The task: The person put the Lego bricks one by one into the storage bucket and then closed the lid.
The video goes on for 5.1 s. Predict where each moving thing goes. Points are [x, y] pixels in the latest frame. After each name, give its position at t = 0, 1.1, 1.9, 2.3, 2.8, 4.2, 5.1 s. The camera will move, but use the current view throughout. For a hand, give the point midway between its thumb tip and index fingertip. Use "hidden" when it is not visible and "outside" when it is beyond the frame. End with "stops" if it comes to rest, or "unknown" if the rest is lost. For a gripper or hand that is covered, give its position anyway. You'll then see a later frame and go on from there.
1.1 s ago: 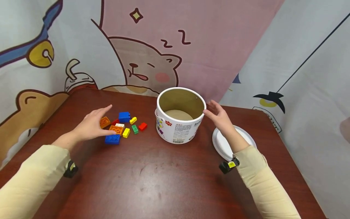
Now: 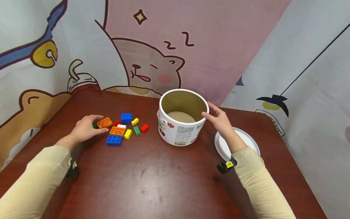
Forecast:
orange Lego brick: [104, 123] [107, 116] [121, 107] [132, 100] [150, 93] [178, 103] hidden
left hand: [109, 124] [111, 117] [126, 107] [137, 100] [155, 93] [186, 102] [185, 101]

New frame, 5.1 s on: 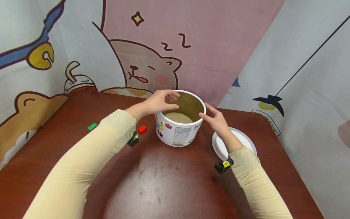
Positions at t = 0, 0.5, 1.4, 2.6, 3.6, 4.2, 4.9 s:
flat green Lego brick: [92, 127] [92, 127] [92, 127] [103, 113] [119, 93] [133, 87] [161, 92]
left hand: [182, 102] [142, 92] [100, 121] [109, 114] [125, 94] [139, 88] [166, 93]

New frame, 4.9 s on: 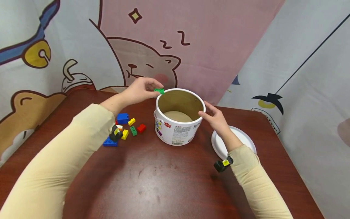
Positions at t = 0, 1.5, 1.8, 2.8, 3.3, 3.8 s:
tall blue Lego brick: [122, 119] [122, 119] [123, 118] [122, 107] [126, 100] [136, 97]
left hand: [165, 91] [127, 108] [127, 115] [125, 106] [130, 98] [140, 95]

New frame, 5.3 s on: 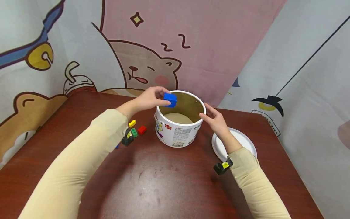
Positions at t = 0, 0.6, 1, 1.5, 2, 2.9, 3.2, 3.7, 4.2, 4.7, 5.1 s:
tall blue Lego brick: [170, 100] [171, 119] stops
small red Lego brick: [114, 125] [114, 125] [114, 125] [114, 125] [115, 123] [119, 104] [126, 99] [138, 92] [158, 92] [174, 98] [178, 104]
left hand: [174, 99] [165, 97] [136, 103] [117, 118] [118, 124] [123, 104] [129, 99] [142, 93] [163, 92] [178, 98] [181, 103]

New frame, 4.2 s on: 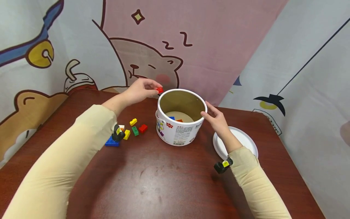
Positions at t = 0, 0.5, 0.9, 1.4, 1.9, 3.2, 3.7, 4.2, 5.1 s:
small red Lego brick: [160, 90] [175, 96] [179, 103] hidden hidden hidden hidden hidden hidden
white Lego brick: [122, 127] [122, 127] [122, 127] [122, 127] [122, 127] [120, 124] [120, 122] [125, 113] [141, 97]
left hand: [164, 90] [179, 97] [182, 102] [171, 96] [143, 105] [122, 122] [123, 122] [127, 112] [144, 96]

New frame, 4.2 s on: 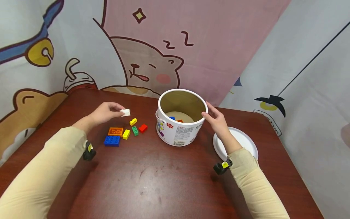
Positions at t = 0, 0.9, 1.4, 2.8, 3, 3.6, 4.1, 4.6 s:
white Lego brick: [126, 113] [142, 97] [155, 96] hidden hidden hidden hidden hidden
left hand: [128, 112] [144, 96] [158, 95] [179, 98] [169, 94] [141, 109] [137, 122] [135, 122]

